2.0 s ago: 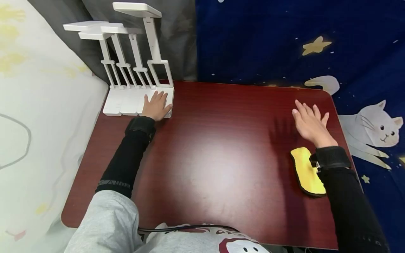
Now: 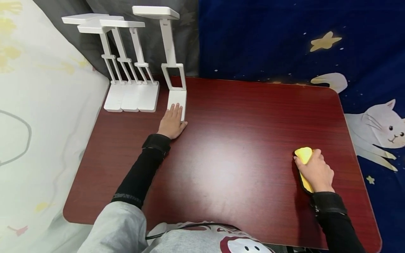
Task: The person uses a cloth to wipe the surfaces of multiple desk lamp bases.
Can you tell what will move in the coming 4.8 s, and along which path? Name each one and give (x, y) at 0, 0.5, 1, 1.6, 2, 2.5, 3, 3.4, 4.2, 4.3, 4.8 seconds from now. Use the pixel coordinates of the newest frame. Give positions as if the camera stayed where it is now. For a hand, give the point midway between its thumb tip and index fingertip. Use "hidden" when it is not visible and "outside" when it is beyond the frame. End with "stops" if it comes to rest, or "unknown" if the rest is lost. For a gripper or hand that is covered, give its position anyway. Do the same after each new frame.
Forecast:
yellow cleaning cloth: (308, 171) (307, 171) (307, 171) (307, 170) (307, 170) (307, 170) (294, 154) (244, 129) (243, 145) (244, 148) (243, 134)
tall white folding desk lamp: (173, 68) (198, 82) (222, 94) (232, 100) stops
left hand: (187, 114) (207, 128) (228, 141) (235, 148) (232, 142) (220, 135) stops
right hand: (308, 157) (308, 157) (308, 158) (308, 158) (308, 157) (308, 157) (288, 141) (231, 126) (229, 145) (229, 148) (229, 136)

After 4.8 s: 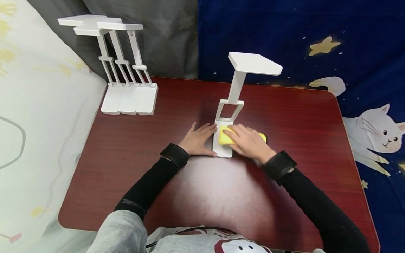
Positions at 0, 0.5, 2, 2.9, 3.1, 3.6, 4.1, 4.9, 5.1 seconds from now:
yellow cleaning cloth: (242, 138) (234, 132) (241, 134) (247, 151) (253, 131) (251, 135) (254, 155) (251, 135) (253, 143)
right hand: (228, 139) (220, 128) (227, 131) (235, 143) (247, 120) (240, 128) (239, 154) (240, 129) (240, 137)

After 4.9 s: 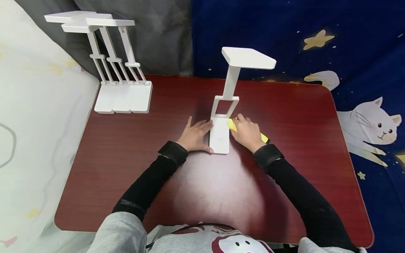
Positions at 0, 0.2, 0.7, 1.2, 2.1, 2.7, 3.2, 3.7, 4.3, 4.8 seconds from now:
yellow cleaning cloth: (247, 131) (249, 139) (251, 156) (220, 167) (251, 167) (227, 163) (249, 165) (242, 138) (238, 147) (239, 146)
right hand: (236, 126) (236, 133) (236, 155) (208, 170) (233, 166) (212, 164) (234, 164) (228, 133) (223, 145) (224, 146)

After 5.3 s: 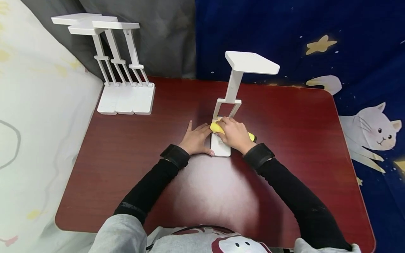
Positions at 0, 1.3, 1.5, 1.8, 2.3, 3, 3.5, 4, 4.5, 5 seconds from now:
yellow cleaning cloth: (232, 133) (256, 178) (264, 178) (275, 183) (281, 191) (272, 182) (272, 182) (262, 177) (257, 178) (242, 135)
tall white folding desk lamp: (229, 103) (253, 94) (267, 90) (287, 86) (297, 83) stops
short white folding desk lamp: (137, 67) (137, 67) (137, 67) (137, 67) (137, 67) (139, 70) (141, 71) (190, 94) (223, 108) (223, 108)
left hand: (217, 141) (237, 133) (248, 129) (265, 124) (276, 120) unknown
right hand: (219, 129) (240, 178) (248, 177) (259, 179) (266, 185) (264, 178) (263, 177) (254, 174) (248, 173) (228, 135)

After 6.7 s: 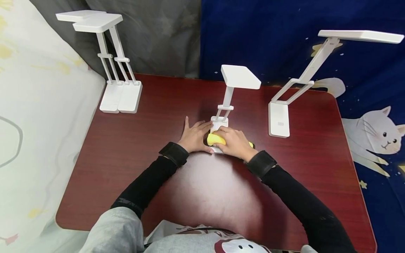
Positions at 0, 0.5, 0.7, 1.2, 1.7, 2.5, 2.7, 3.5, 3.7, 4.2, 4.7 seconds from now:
yellow cleaning cloth: (229, 143) (234, 161) (240, 159) (246, 127) (248, 147) (247, 129) (248, 136) (223, 167) (227, 163) (252, 165) (227, 162)
right hand: (216, 140) (220, 156) (228, 148) (237, 119) (234, 143) (237, 124) (236, 132) (211, 170) (213, 165) (233, 165) (214, 165)

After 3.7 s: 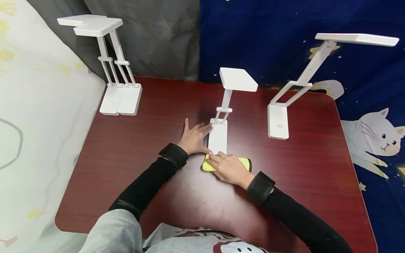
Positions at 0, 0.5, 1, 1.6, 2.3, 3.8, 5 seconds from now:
yellow cleaning cloth: (227, 164) (251, 166) (227, 164) (245, 137) (236, 149) (230, 158) (239, 157)
right hand: (212, 167) (232, 167) (213, 166) (231, 134) (223, 149) (218, 156) (225, 157)

